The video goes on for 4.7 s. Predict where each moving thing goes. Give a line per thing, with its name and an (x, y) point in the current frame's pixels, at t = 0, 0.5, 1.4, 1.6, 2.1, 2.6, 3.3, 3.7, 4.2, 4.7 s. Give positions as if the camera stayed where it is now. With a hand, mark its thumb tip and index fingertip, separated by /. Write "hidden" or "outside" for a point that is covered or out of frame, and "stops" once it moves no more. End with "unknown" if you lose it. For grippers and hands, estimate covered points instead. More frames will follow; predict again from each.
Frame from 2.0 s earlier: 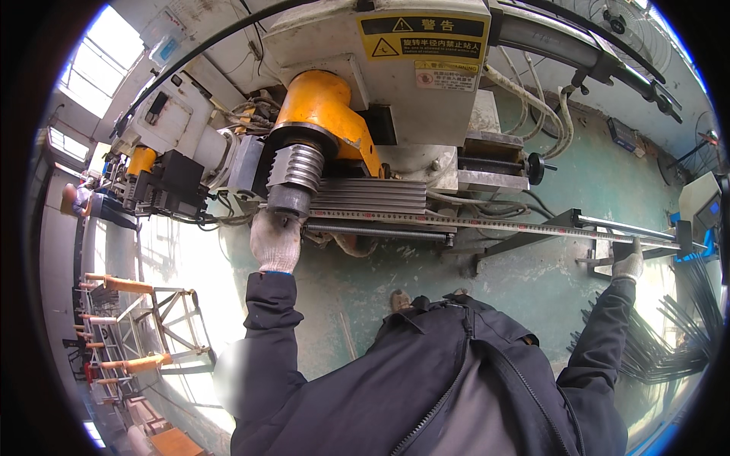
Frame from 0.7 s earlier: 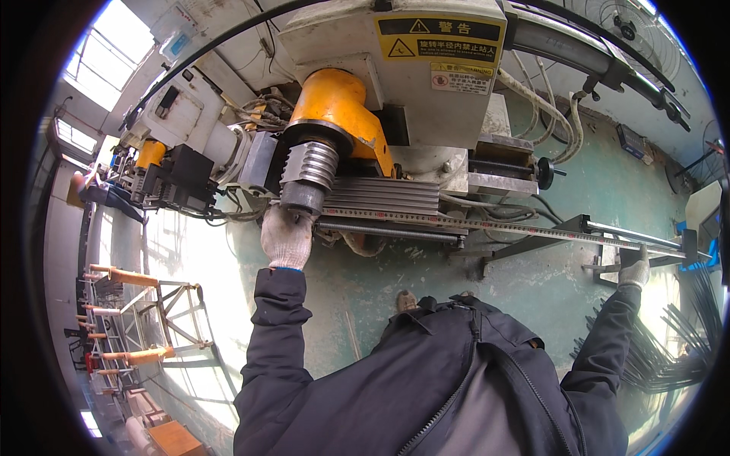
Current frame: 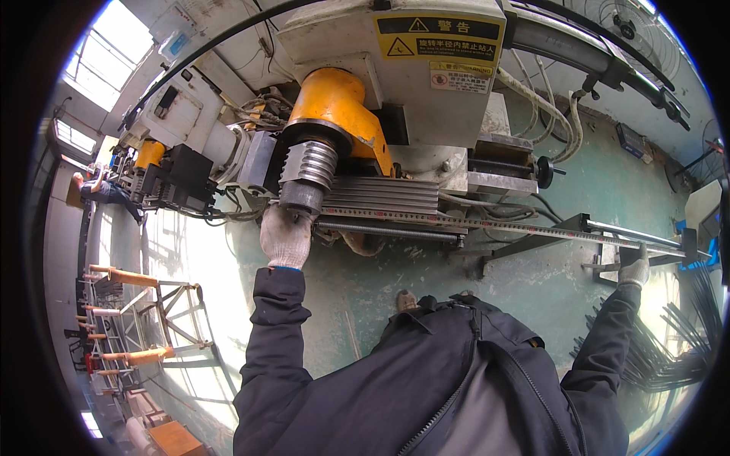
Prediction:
tape measure: (473, 223) (476, 232) (377, 183) hidden hidden hidden hidden hidden hidden hidden
L-shaped hex key: hidden hidden hidden hidden hidden hidden (640, 233) (645, 231) (652, 248) (643, 257)
left hand: (307, 209)/(292, 209) (319, 229)/(301, 218) (384, 189)/(376, 170) (388, 181)/(374, 159) (645, 259)/(631, 247) (686, 246)/(670, 238) (651, 232)/(640, 237) (656, 221)/(647, 228) (683, 256)/(675, 239) (683, 259)/(674, 245)
right hand: (642, 245)/(637, 237) (648, 253)/(642, 245) (541, 308)/(532, 308) (566, 315)/(557, 315) (671, 303)/(667, 302) (697, 247)/(696, 244) (657, 244)/(654, 241) (662, 241)/(658, 236) (672, 250)/(669, 250) (660, 247)/(657, 248)

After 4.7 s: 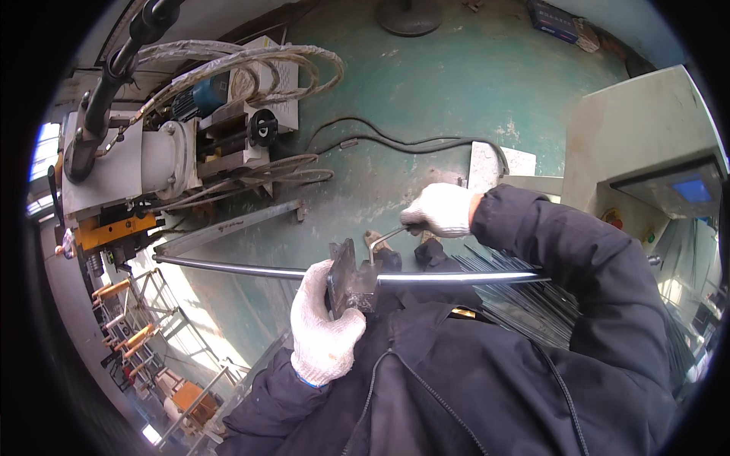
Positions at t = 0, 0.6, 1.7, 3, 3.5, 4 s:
L-shaped hex key: (387, 236) (379, 239) (377, 234) (383, 234) (420, 235) (391, 302)
dark metal stop block: (352, 280) (353, 281) (363, 280) (358, 280) (362, 281) (341, 301)
left hand: (351, 310)/(343, 265) (352, 314)/(343, 268) (365, 314)/(359, 270) (361, 314)/(352, 263) (368, 302)/(359, 266) (238, 305)/(228, 286)
right hand: (418, 228)/(415, 226) (398, 226)/(393, 226) (386, 225)/(380, 226) (412, 226)/(406, 226) (474, 254)/(479, 244) (450, 331)/(470, 295)

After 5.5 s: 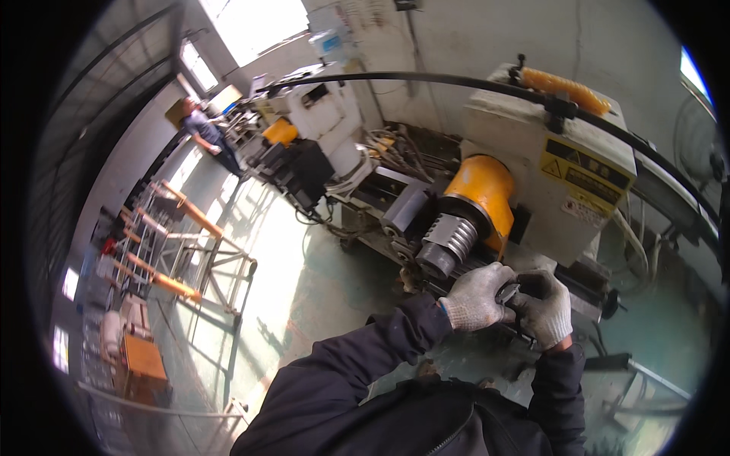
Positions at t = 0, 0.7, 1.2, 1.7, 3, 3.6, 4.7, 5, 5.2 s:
tape measure: (508, 293) (561, 382) (592, 380) (579, 359) (540, 332) (545, 352) hidden hidden hidden
left hand: (510, 316)/(511, 280) (467, 334)/(464, 326) (475, 322)/(475, 318) (410, 270)/(402, 261) (436, 278)/(427, 267) (450, 306)/(446, 297) (541, 298)/(527, 274) (624, 387)/(621, 375) (664, 396)/(658, 387)

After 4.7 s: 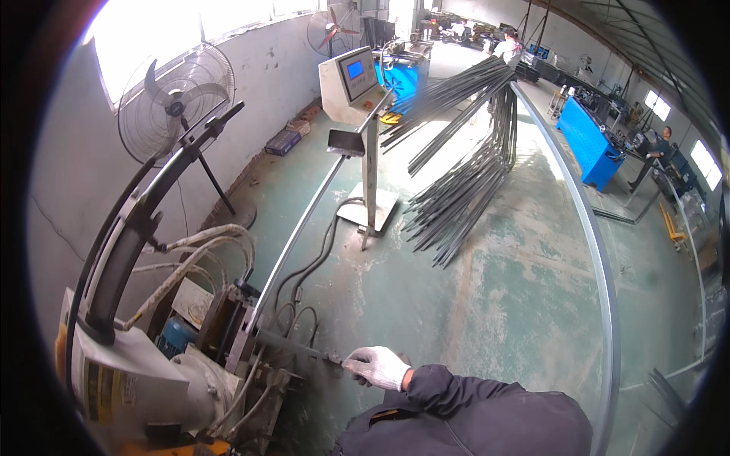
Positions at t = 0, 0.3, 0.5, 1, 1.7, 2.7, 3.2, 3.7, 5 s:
L-shaped hex key: hidden hidden hidden (347, 136) (347, 176) (345, 194) (347, 177) (347, 150) hidden
left hand: outside (257, 354)/(253, 350) (282, 266)/(279, 270) (324, 159)/(322, 179) (356, 154)/(343, 159) (357, 151)/(342, 157) (359, 158)/(339, 163) (356, 143)/(340, 159) outside
right hand: (347, 362)/(349, 368) (376, 268)/(375, 272) (383, 202)/(381, 206) (360, 126)/(358, 126) (355, 157)/(356, 161) (346, 182)/(345, 187) (355, 161)/(354, 164) (354, 134)/(352, 133) outside/(187, 449)

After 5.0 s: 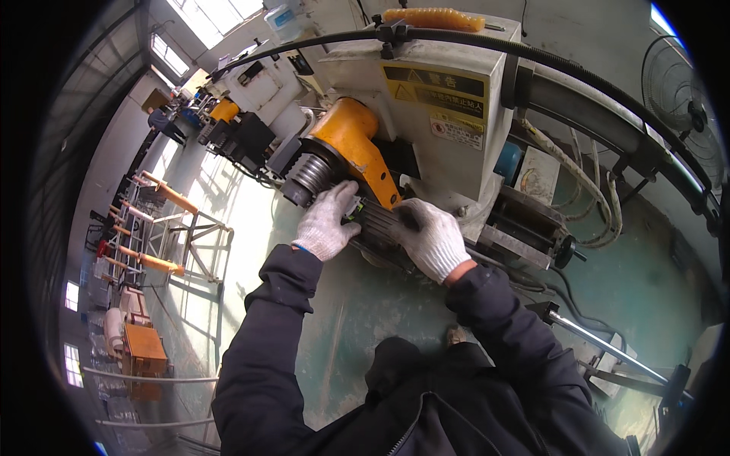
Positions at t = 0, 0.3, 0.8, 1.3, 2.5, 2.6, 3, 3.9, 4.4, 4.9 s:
tape measure: (354, 210) (356, 208) (370, 245) (450, 320) (472, 289) (462, 281) (453, 278) stops
left hand: (353, 228)/(353, 187) (363, 232)/(366, 188) (365, 284)/(391, 230) (321, 243)/(329, 235) (326, 216)/(316, 198) (329, 218)/(319, 202) (334, 218)/(323, 206) stops
right hand: (395, 230)/(401, 210) (366, 215)/(375, 199) (363, 257)/(390, 238) (633, 407)/(632, 402) (625, 364)/(618, 357) (627, 365)/(621, 358) stops

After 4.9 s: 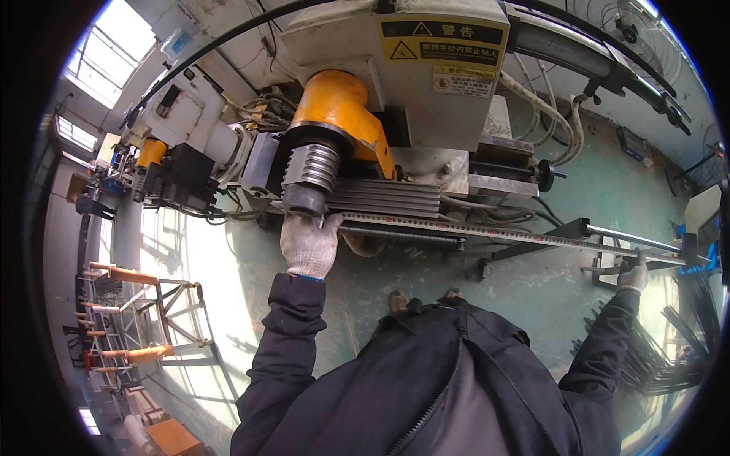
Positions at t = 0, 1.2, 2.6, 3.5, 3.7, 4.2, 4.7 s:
tape measure: (479, 230) (379, 192) hidden hidden hidden hidden hidden
left hand: (338, 220)/(322, 211) (409, 198)/(387, 180) (221, 298)/(223, 296) (147, 251)/(150, 252) (144, 251)/(146, 250) (159, 264)/(162, 264) (155, 243)/(160, 242)
right hand: (644, 249)/(638, 246) (474, 257)/(466, 254) (214, 276)/(218, 272) (134, 235)/(138, 234) (134, 227)/(139, 226) (125, 217)/(128, 216) (139, 206)/(141, 203)

